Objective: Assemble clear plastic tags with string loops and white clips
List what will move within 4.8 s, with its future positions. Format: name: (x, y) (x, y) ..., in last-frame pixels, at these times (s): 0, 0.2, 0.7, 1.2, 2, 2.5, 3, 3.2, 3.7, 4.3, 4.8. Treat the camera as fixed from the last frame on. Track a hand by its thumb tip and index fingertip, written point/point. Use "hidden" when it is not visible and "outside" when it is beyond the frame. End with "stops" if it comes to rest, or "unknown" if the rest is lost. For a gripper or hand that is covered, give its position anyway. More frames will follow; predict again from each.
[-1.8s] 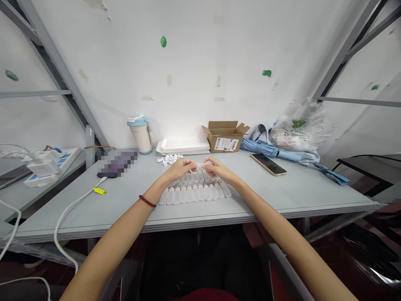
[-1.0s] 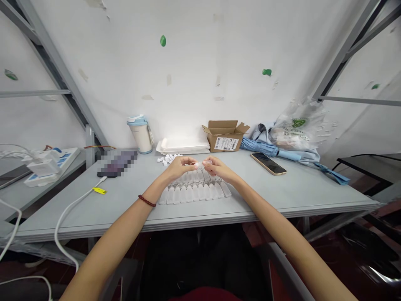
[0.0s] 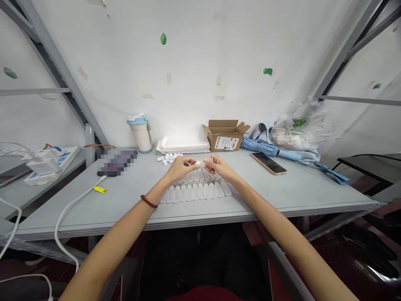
clear plastic tag: (204, 164) (204, 164) (205, 163) (205, 163) (205, 163) (202, 159) (204, 160) (203, 161) (204, 161) (215, 153) (215, 154)
small white clip: (198, 163) (198, 164) (199, 163) (198, 163) (199, 163) (196, 161) (198, 161) (197, 162) (198, 163) (209, 152) (209, 153)
left hand: (201, 165)/(200, 165) (201, 163)/(198, 169) (201, 161)/(199, 170) (202, 166)/(200, 168) (202, 164)/(199, 171) (198, 157)/(198, 168) (200, 160)/(199, 167) (200, 160)/(198, 169) (201, 165)/(195, 172) (180, 162)/(181, 164) (183, 163)/(181, 165)
right hand: (203, 159)/(206, 163) (204, 160)/(205, 163) (203, 160)/(205, 161) (203, 159)/(205, 162) (204, 157)/(207, 163) (205, 160)/(203, 157) (206, 157)/(205, 160) (205, 158)/(204, 159) (205, 157)/(208, 164) (215, 153)/(214, 150) (218, 156)/(216, 151)

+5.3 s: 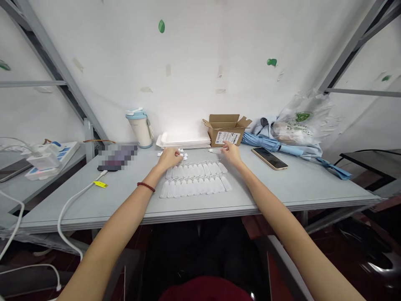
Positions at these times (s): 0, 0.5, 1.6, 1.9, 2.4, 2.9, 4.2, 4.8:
clear plastic tag: (223, 168) (223, 168) (202, 166) (203, 169) (204, 169) (203, 170) (200, 168) (201, 166)
small white clip: (181, 153) (182, 151) (195, 165) (196, 168) (198, 168) (197, 170) (194, 167) (196, 166)
left hand: (181, 156)/(181, 157) (184, 153)/(182, 152) (198, 166)/(200, 165) (200, 167)/(202, 166) (200, 169)/(199, 171) (199, 167)/(196, 179) (198, 162)/(193, 176) (199, 163)/(198, 170)
right hand: (221, 150)/(221, 144) (221, 166)/(226, 168) (204, 168)/(203, 166) (206, 165)/(203, 166) (205, 162)/(206, 166) (206, 160)/(207, 167) (201, 169)/(201, 165) (203, 165)/(202, 164)

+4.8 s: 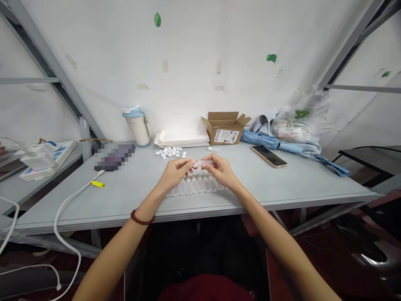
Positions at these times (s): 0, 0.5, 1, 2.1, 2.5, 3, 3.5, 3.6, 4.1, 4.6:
right hand: (201, 164)/(201, 163) (202, 163)/(201, 163) (202, 163)/(202, 163) (203, 162)/(202, 164) (202, 162)/(201, 165) (203, 162)/(204, 166) (204, 160)/(204, 165) (204, 161)/(202, 164) (203, 161)/(204, 168) (207, 157)/(206, 163)

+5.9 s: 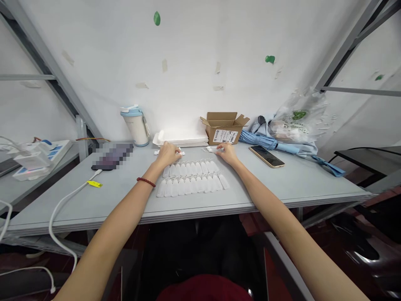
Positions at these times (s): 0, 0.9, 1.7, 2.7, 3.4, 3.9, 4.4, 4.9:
clear plastic tag: (224, 182) (224, 182) (224, 182) (227, 180) (198, 165) stops
small white clip: hidden (176, 152) (182, 159) (180, 159) (191, 163) (190, 165) stops
left hand: (181, 155)/(181, 155) (182, 153)/(181, 153) (183, 161)/(182, 160) (181, 161)/(180, 160) (191, 165)/(191, 162) (193, 167)/(192, 166) (194, 168)/(191, 173) (195, 167)/(190, 174)
right hand: (216, 152)/(216, 150) (216, 153)/(210, 151) (216, 157)/(216, 160) (226, 178)/(235, 181) (200, 169)/(198, 169) (200, 168)/(193, 167) (201, 163)/(199, 164) (202, 160)/(202, 164)

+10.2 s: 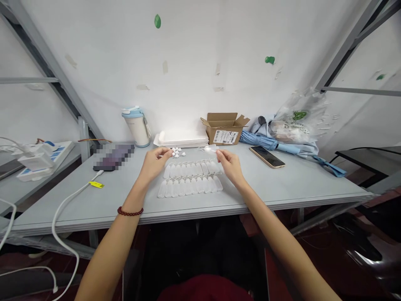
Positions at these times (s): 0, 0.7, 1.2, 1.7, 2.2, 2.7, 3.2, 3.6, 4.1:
clear plastic tag: (216, 168) (216, 168) (216, 168) (215, 167) (213, 158) (200, 165) stops
small white clip: hidden hidden (184, 152) (179, 156) (185, 164) (193, 164) (194, 167) stops
left hand: (173, 152)/(174, 154) (183, 154)/(185, 156) (187, 155)/(187, 156) (182, 157)/(181, 157) (190, 165)/(187, 164) (197, 165)/(199, 163) (198, 169)/(198, 171) (197, 164)/(194, 176) (199, 168)/(198, 174)
right hand: (218, 152)/(213, 157) (216, 152)/(214, 148) (220, 148)/(218, 147) (213, 164)/(218, 167) (212, 157)/(215, 162) (205, 164)/(204, 171) (201, 163)/(201, 166) stops

